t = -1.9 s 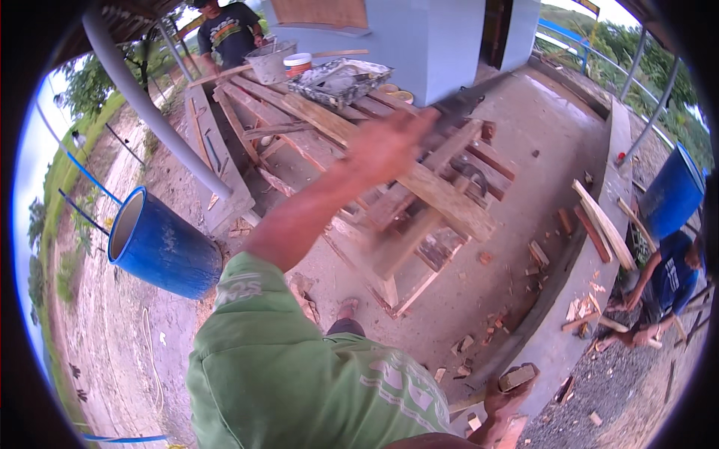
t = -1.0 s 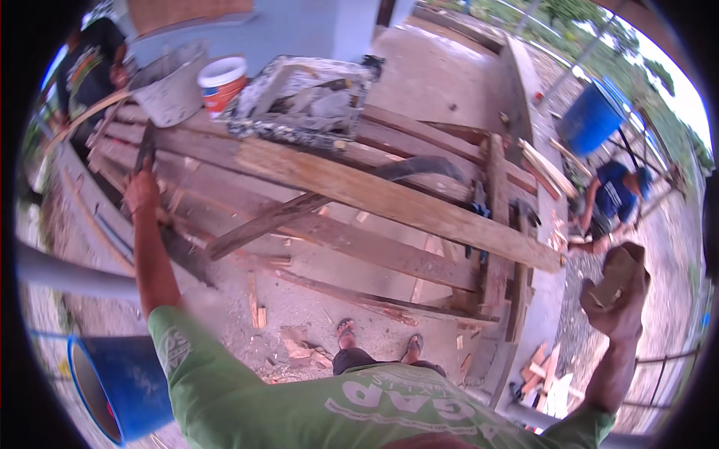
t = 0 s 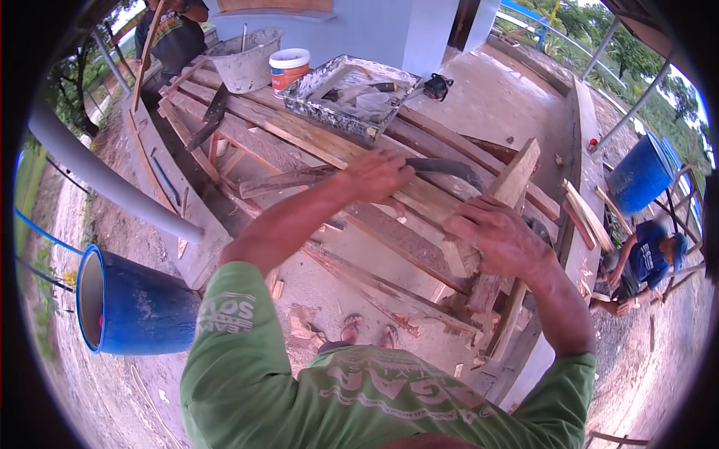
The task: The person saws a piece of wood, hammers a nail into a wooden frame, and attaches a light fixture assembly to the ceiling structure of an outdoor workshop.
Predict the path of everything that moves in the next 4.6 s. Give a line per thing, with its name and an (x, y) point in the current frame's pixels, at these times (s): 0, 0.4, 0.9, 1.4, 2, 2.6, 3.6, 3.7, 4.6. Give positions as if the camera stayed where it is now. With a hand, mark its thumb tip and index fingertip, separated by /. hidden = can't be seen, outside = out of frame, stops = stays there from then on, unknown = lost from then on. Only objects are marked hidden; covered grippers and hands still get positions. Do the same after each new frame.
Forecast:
short wooden batten: (494, 202) (495, 211) (493, 215) (495, 212) (447, 201) (471, 202) (472, 159) stops
long wooden plank: (382, 177) (336, 148) (302, 132) stops
claw hammer with wooden handle: (516, 294) (516, 294) (516, 294) (516, 294) (521, 288) (542, 255) (189, 233) (192, 229) (247, 178)
left hand: (397, 207)/(413, 171) (268, 138)/(274, 109) (432, 245)/(432, 226) (491, 248)/(484, 226) (467, 226)/(456, 214) (480, 308)/(487, 268) (203, 250)/(197, 243) (207, 244)/(202, 236) (253, 225)/(259, 193)
right hand: (478, 248)/(455, 228) (470, 260)/(450, 242) (438, 299)/(434, 279) (437, 290)/(437, 281) (518, 280)/(540, 253) (543, 251)/(555, 230) (347, 102)/(346, 101) (348, 101)/(347, 101) (550, 147)/(542, 157)

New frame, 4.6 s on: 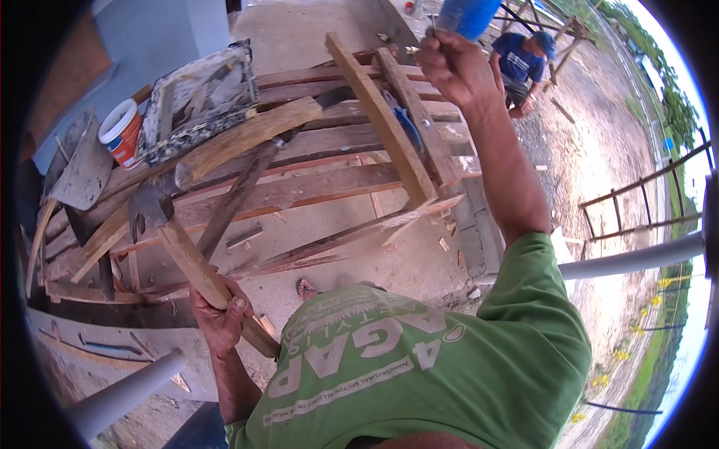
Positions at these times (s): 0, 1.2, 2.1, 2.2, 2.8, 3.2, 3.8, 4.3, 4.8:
short wooden batten: (384, 121) (384, 121) (374, 105) (374, 104) (377, 109) (380, 113) (378, 103) (386, 110) (389, 120)
claw hammer with wooden handle: (193, 264) (354, 189) (346, 186) (347, 184) (367, 150) (351, 100) (344, 158) (323, 115) (309, 109)
small metal nail: (433, 25) (425, 191) hidden hidden hidden (423, 158) (422, 167) (427, 166) hidden
left hand: (243, 297)/(213, 267) (360, 217)/(345, 193) (347, 203)/(337, 187) (348, 202)/(338, 188) (371, 172)/(368, 130) (360, 116)/(363, 79) (353, 158)/(362, 139) (342, 126)/(348, 114) (322, 124)/(327, 105)
right hand: (439, 32)/(440, 43) (426, 195)/(424, 199) (438, 169)/(436, 173) (433, 169)/(431, 173) (432, 168)/(427, 171) (429, 167)/(428, 164) (427, 172)/(427, 166) (429, 174)/(429, 169) (431, 191)/(440, 180)

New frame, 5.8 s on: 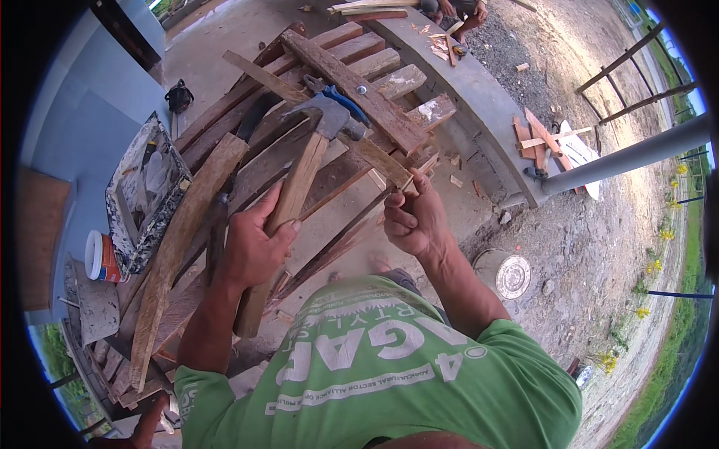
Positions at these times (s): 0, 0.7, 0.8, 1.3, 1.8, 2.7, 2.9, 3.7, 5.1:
short wooden batten: (320, 120) (314, 120) (314, 120) (309, 122) (304, 121) (307, 119) (300, 115) (305, 121) (293, 111)
claw hammer with wooden handle: (292, 196) (279, 196) (283, 205) (283, 210) (292, 216) (246, 150) (270, 182) (275, 206) (271, 196)
left hand: (293, 226)/(287, 185) (282, 232)/(268, 188) (284, 239)/(271, 195) (284, 243)/(273, 189) (292, 245)/(280, 192) (269, 188)/(262, 130) (275, 206)/(277, 158) (279, 230)/(281, 185) (278, 218)/(273, 168)
right hand: (413, 168)/(401, 192) (436, 216)/(429, 217) (442, 218)/(433, 212) (398, 153)/(392, 146) (398, 152)/(395, 142) (393, 157)/(403, 130) (395, 161)/(405, 133) (392, 176)/(394, 154) (378, 158)/(387, 140)

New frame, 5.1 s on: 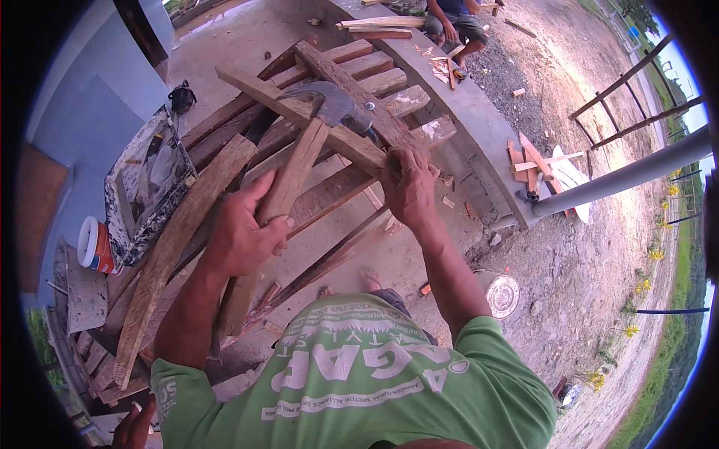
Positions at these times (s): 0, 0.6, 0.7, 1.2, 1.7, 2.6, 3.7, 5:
short wooden batten: (306, 118) (308, 115) (309, 122) (317, 126) (321, 130) (327, 132) (257, 111) (608, 193)
claw hammer with wooden handle: (281, 196) (289, 196) (246, 162) (210, 134) (209, 133) (211, 175) (185, 265) (492, 141)
left hand: (287, 219)/(285, 169) (298, 209)/(296, 163) (260, 174)/(263, 130) (240, 149)/(237, 113) (238, 136)/(233, 104) (222, 183)/(220, 150) (203, 258)/(186, 232) (500, 184)/(487, 146)
right hand: (382, 171)/(392, 154) (383, 168)/(396, 158) (384, 168)/(397, 157) (395, 177)/(413, 156) (388, 180)/(408, 159) (395, 187)/(418, 154) (296, 135)/(301, 103) (578, 210)/(589, 202)

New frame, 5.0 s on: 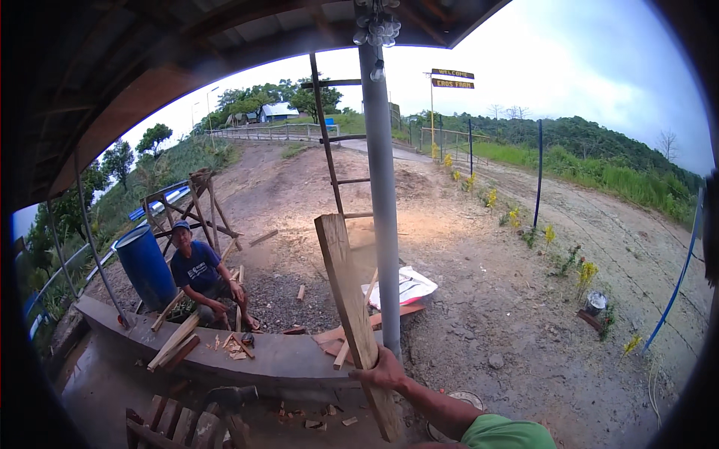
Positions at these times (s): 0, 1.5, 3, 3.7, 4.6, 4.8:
short wooden batten: (357, 326) hidden hidden (382, 401) (378, 389) (357, 339)
claw hammer with wooden handle: (236, 424) hidden hidden (289, 392) (272, 373) (247, 324)
left hand: (267, 444)/(243, 426) (338, 339)/(331, 332) (304, 323)/(302, 328) (283, 396)/(282, 401) (279, 378)/(277, 380) (255, 329)/(250, 328)
right hand: (351, 373)/(359, 348) (411, 343)/(415, 337) (372, 327)/(379, 321) (377, 414)/(391, 417) (383, 403)/(394, 405) (362, 357)/(369, 352)

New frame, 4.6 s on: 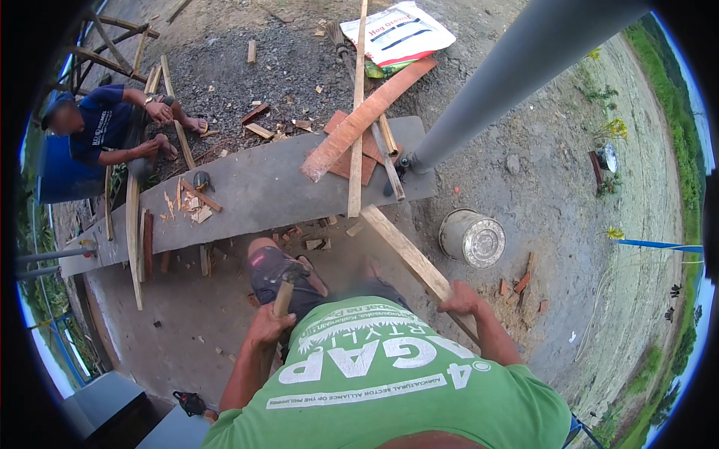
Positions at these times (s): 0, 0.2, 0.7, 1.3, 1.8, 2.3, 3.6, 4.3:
short wooden batten: (425, 269) (398, 208) (361, 1) outside outside outside hidden hidden
claw hammer with wooden handle: (279, 309) (204, 292) (117, 120) (184, 28) outside outside hidden hidden
left hand: (295, 318)/(290, 313) (222, 295)/(213, 292) (118, 100)/(123, 92) (195, 16)/(206, 36) outside outside unknown
right hand: (441, 310)/(446, 296) (421, 266)/(420, 232) outside outside outside unknown

